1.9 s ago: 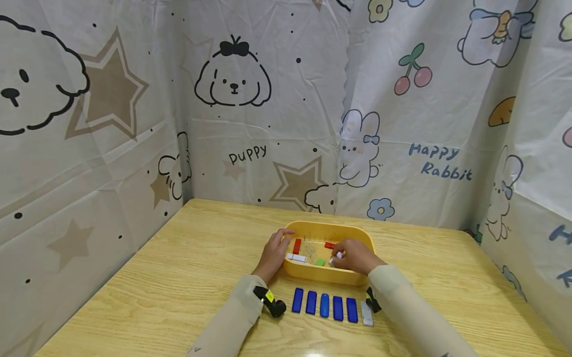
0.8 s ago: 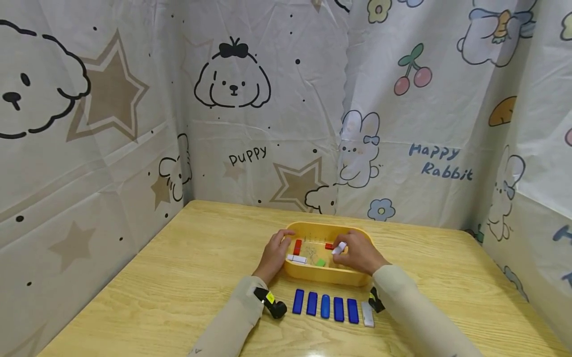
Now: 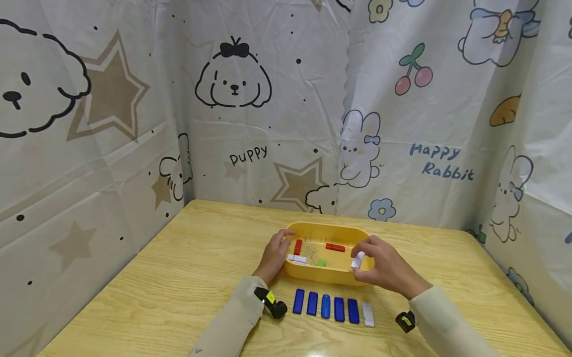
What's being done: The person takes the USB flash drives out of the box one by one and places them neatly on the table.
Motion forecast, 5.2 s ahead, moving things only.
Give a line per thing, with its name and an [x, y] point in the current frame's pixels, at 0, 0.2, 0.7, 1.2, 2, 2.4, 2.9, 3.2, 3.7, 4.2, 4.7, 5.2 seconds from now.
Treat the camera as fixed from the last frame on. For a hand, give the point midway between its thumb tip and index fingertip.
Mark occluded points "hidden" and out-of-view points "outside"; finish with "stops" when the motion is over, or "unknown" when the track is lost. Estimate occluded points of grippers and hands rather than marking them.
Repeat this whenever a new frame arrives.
white USB flash drive: [357, 261] [366, 268] [385, 288] [387, 301] [385, 314] stops
right hand: [345, 262] [353, 269] [371, 289] [372, 302] [368, 308] [367, 310] [367, 310] [366, 311] [366, 309] [360, 287] [344, 259] [332, 249]

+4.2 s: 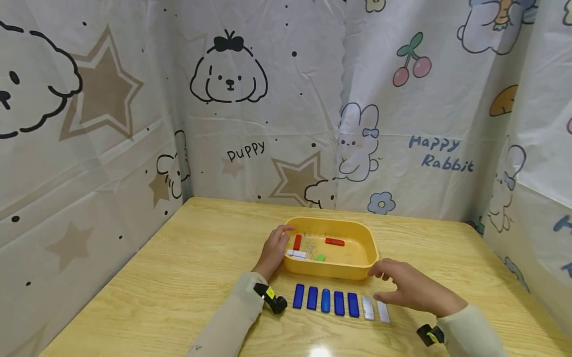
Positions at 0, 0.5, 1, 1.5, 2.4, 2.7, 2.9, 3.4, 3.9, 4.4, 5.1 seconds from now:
red USB flash drive: [334, 241] [334, 241] [334, 241] [333, 242] [335, 246] [340, 251] [338, 251] [338, 247] [321, 245] [305, 278] [298, 311]
right hand: [360, 282] [344, 255] [332, 245] [326, 248] [326, 249] [326, 253] [326, 255] [325, 251] [310, 250] [296, 282] [289, 314]

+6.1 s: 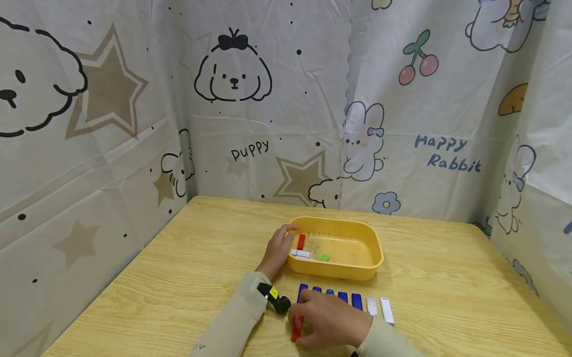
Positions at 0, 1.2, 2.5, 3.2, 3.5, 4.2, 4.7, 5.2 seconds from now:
green USB flash drive: [324, 258] [324, 258] [324, 259] [322, 258] [323, 258] [329, 246] [329, 258] [325, 287]
right hand: [288, 328] [298, 260] [317, 255] [320, 256] [319, 256] [324, 246] [323, 256] [320, 285]

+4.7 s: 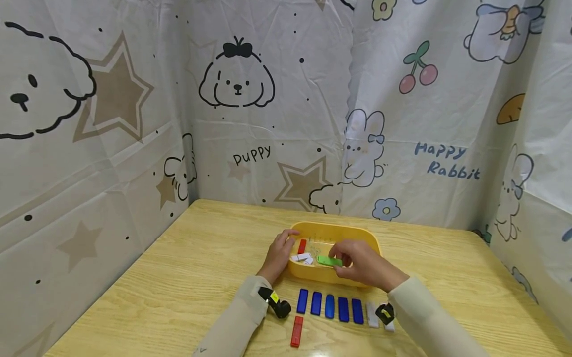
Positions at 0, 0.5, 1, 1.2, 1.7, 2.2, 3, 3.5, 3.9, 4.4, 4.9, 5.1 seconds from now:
green USB flash drive: [330, 262] [326, 291] [324, 301] [321, 308] [318, 325] [318, 343] [315, 348] [312, 347] [311, 345] [312, 339] stops
right hand: [324, 260] [321, 289] [319, 300] [316, 306] [314, 323] [311, 337] [301, 350] [298, 347] [298, 344] [310, 280] [309, 257] [311, 261]

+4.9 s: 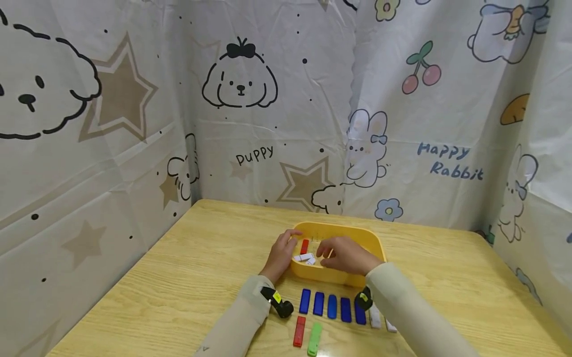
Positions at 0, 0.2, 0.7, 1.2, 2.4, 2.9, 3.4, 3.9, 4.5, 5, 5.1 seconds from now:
white USB flash drive: hidden hidden hidden hidden [345, 261] [346, 245] [351, 245] [352, 257] [337, 306] [329, 331] [329, 331]
right hand: [312, 257] [313, 261] [321, 266] [341, 266] [338, 258] [336, 245] [339, 246] [340, 255] [326, 302] [317, 326] [317, 327]

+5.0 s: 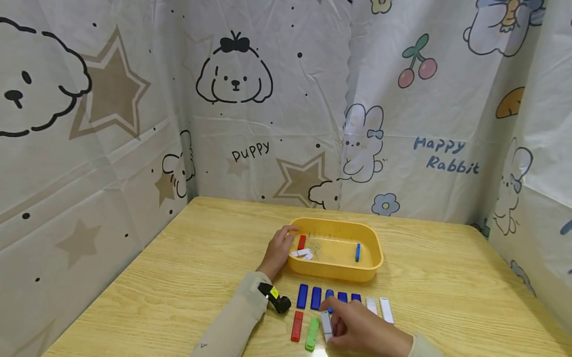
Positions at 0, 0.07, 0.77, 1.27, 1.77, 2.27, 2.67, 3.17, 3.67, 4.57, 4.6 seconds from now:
white USB flash drive: [326, 326] [326, 326] [326, 336] stops
right hand: [314, 321] [314, 323] [312, 334] [311, 337] [326, 307] [339, 269] [343, 250] [341, 250] [343, 251] [337, 248] [337, 248]

